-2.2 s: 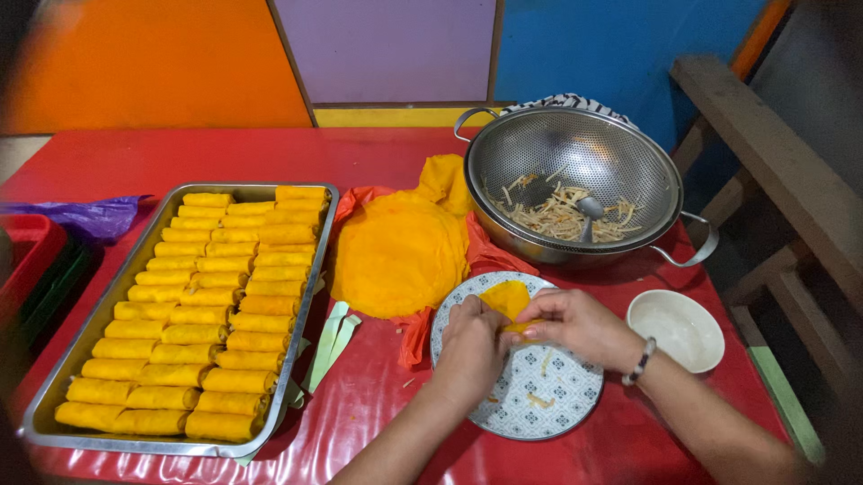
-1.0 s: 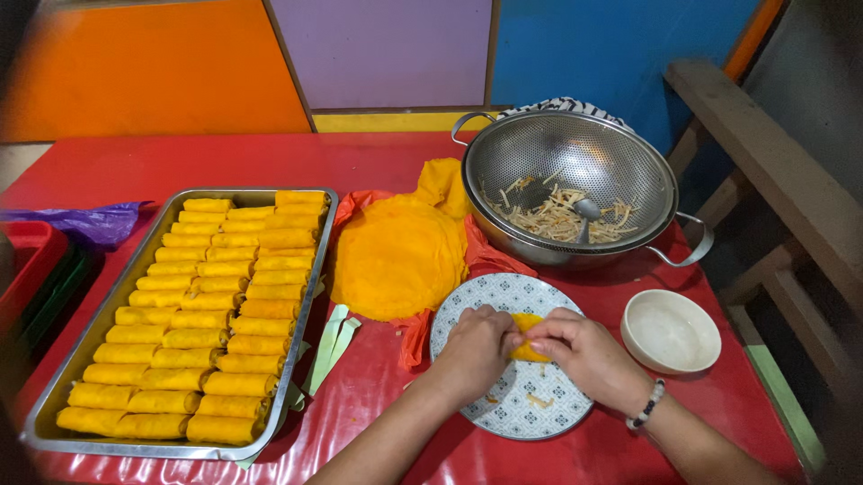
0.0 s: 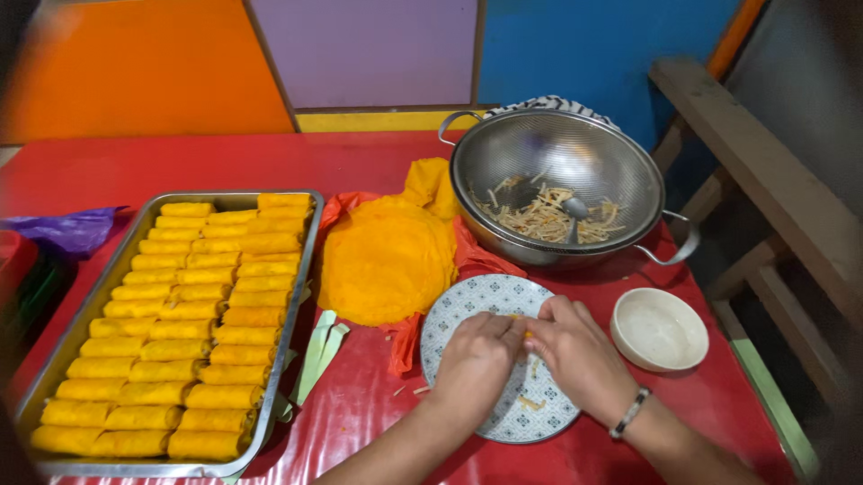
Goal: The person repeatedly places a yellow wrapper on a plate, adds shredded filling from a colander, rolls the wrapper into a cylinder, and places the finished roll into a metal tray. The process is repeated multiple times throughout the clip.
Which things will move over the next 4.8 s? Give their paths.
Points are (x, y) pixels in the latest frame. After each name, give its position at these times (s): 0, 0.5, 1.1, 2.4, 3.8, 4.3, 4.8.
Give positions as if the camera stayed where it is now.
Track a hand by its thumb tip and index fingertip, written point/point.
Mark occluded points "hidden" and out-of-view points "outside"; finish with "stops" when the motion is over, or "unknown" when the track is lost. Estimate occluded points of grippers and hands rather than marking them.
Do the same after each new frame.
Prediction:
yellow spring roll: (523, 330) (516, 372) (519, 370) (263, 257) stops
left hand: (519, 352)/(519, 324) (492, 390)/(515, 366) (487, 410)/(509, 363) (334, 306)/(332, 282) (394, 233)/(393, 222) (381, 220)/(379, 211) (399, 262)/(399, 258)
right hand: (528, 345)/(527, 329) (637, 354)/(634, 319) (523, 405)/(508, 320) (509, 332)/(505, 282) (513, 316)/(506, 300) stops

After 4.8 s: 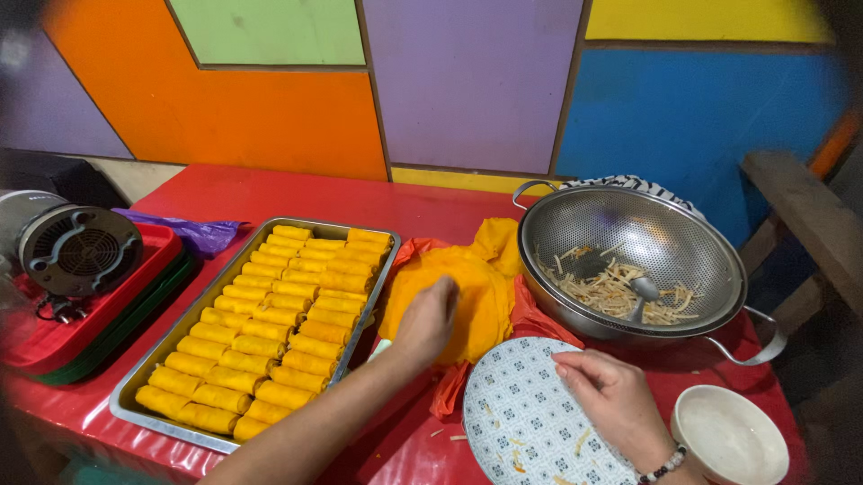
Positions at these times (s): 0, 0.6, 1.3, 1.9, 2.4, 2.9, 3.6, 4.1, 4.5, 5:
yellow spring roll wrapper: (446, 304) (591, 392) (562, 421) (571, 401) stops
metal spoon: (643, 295) (643, 295) (643, 295) (658, 281) (647, 282) (638, 288) (597, 265) (629, 239) (612, 257) (627, 260)
left hand: (455, 301)/(456, 297) (539, 356)/(545, 315) (513, 465)/(535, 458) (527, 351)/(547, 334) (528, 357)/(541, 346) (529, 358)/(542, 347) stops
right hand: (561, 370)/(556, 358) (601, 336)/(584, 319) (638, 478)/(607, 449) (636, 271)/(657, 251) (654, 285)/(652, 282) (638, 294)/(639, 295) (610, 268)/(611, 281) (651, 238)/(654, 244) (610, 256)/(619, 265) (562, 277)/(617, 283)

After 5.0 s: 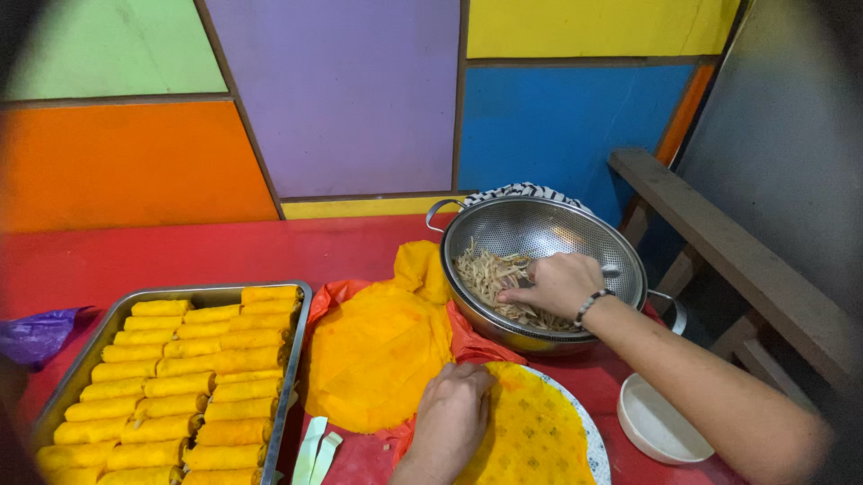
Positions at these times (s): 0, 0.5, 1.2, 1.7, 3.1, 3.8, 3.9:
yellow spring roll wrapper: (525, 427) (525, 428) (525, 446) (534, 443) stops
metal spoon: (553, 276) (551, 277) (572, 276) (574, 446) (556, 299) (601, 306) (601, 306)
portion of shredded filling: (515, 291) (513, 291) (535, 282) (549, 468) (553, 476) (559, 477) (549, 472)
left hand: (485, 397)/(491, 387) (485, 395)/(492, 387) (475, 385)/(484, 374) (528, 458)/(552, 428) outside/(534, 478) outside/(548, 459) outside/(527, 441)
right hand: (498, 302)/(547, 298) (500, 304)/(549, 300) (536, 287)/(584, 303) (548, 482)/(576, 444) (534, 312)/(552, 303) (546, 448)/(543, 434) (557, 474)/(539, 431)

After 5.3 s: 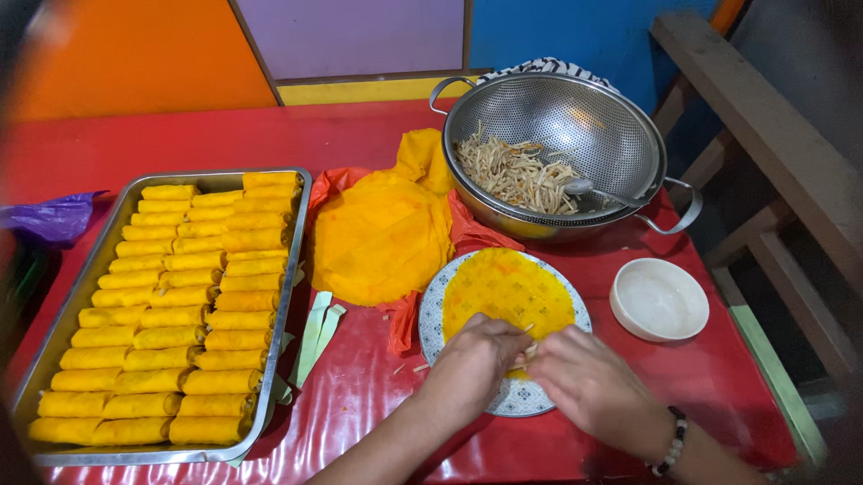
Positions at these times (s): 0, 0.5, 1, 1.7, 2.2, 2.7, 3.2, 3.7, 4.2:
yellow spring roll wrapper: (508, 310) (510, 303) (513, 304) (510, 299) (510, 299) (519, 300) (521, 297) (510, 298) (517, 302)
left hand: (512, 364)/(529, 343) (517, 341)/(511, 334) (493, 323)/(498, 290) (504, 335)/(496, 327) (466, 338)/(465, 327) (506, 351)/(514, 319) (503, 349)/(514, 323) (509, 348)/(513, 337) (512, 344)/(516, 285)
right hand: (538, 387)/(534, 373) (545, 344)/(534, 326) (518, 358)/(519, 294) (512, 349)/(508, 319) (518, 351)/(500, 328) (537, 351)/(535, 307) (562, 327)/(555, 309) (538, 331)/(532, 317) (534, 343)/(534, 299)

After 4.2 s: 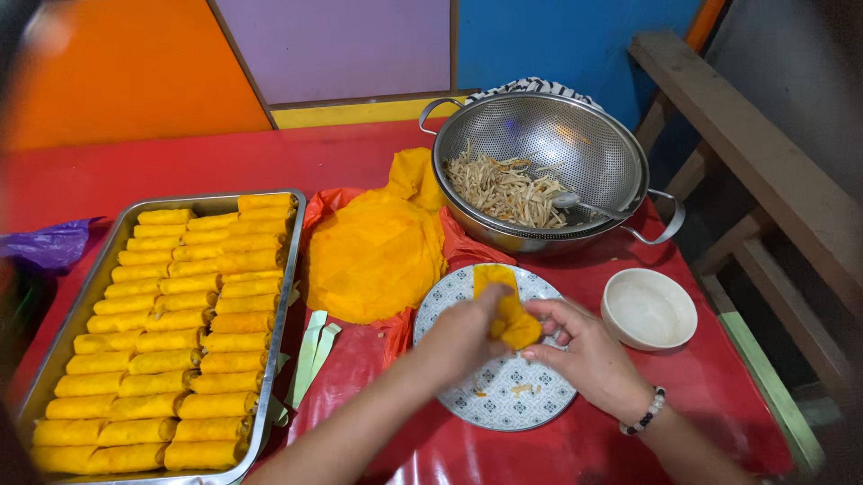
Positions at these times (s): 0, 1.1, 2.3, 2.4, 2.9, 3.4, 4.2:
yellow spring roll wrapper: (510, 314) (498, 294) (505, 288) (500, 283) (497, 349) (507, 357) (488, 317)
left hand: (506, 356)/(508, 296) (494, 338)/(506, 315) (493, 305)/(498, 289) (497, 306)/(504, 282) (476, 363)/(501, 342) (473, 392)/(489, 346) (483, 326)/(487, 300)
right hand: (527, 354)/(526, 310) (511, 325)/(510, 315) (511, 306)/(508, 287) (511, 303)/(508, 284) (626, 324)/(622, 298) (500, 389)/(488, 323) (505, 331)/(493, 303)

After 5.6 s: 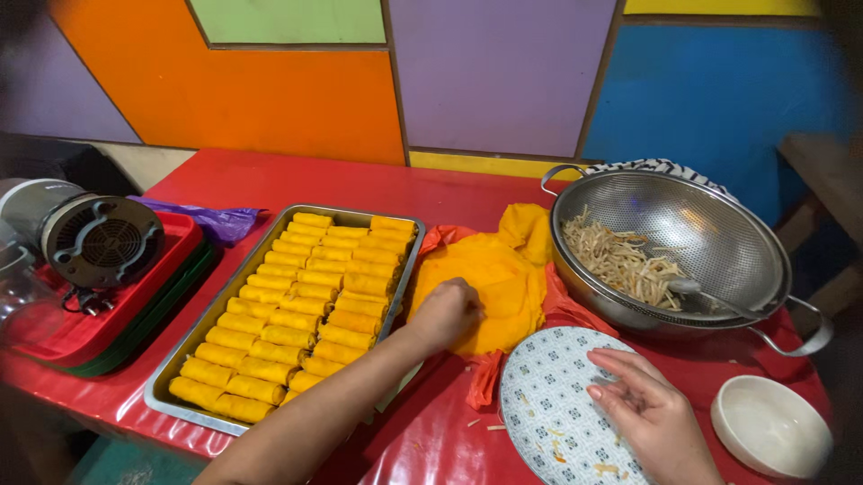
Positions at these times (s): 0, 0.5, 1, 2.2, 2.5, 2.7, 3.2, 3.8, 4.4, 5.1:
yellow spring roll wrapper: (479, 294) (566, 312) (648, 363) (599, 409) stops
metal spoon: (700, 292) (700, 292) (700, 292) (686, 260) (639, 260) (646, 257) (666, 249) (674, 257) (684, 317) (644, 404)
portion of shredded filling: hidden hidden hidden hidden hidden hidden (606, 249) (611, 251) (639, 319) (631, 434)
left hand: (482, 310)/(479, 305) (574, 268)/(578, 262) (615, 340)/(626, 296) (558, 341)/(560, 336) (558, 343)/(560, 338) (557, 345)/(560, 341) (557, 350)/(562, 344) (555, 347)/(560, 344) (560, 326)/(572, 309) (601, 440)/(629, 415)
right hand: (594, 396)/(590, 359) (601, 325)/(612, 271) (688, 338)/(661, 333) (690, 268)/(692, 265) (628, 258)/(629, 264) (610, 244)/(628, 265) (589, 242)/(635, 266) (594, 249)/(646, 274) (638, 330)/(694, 348) (622, 442)/(658, 414)

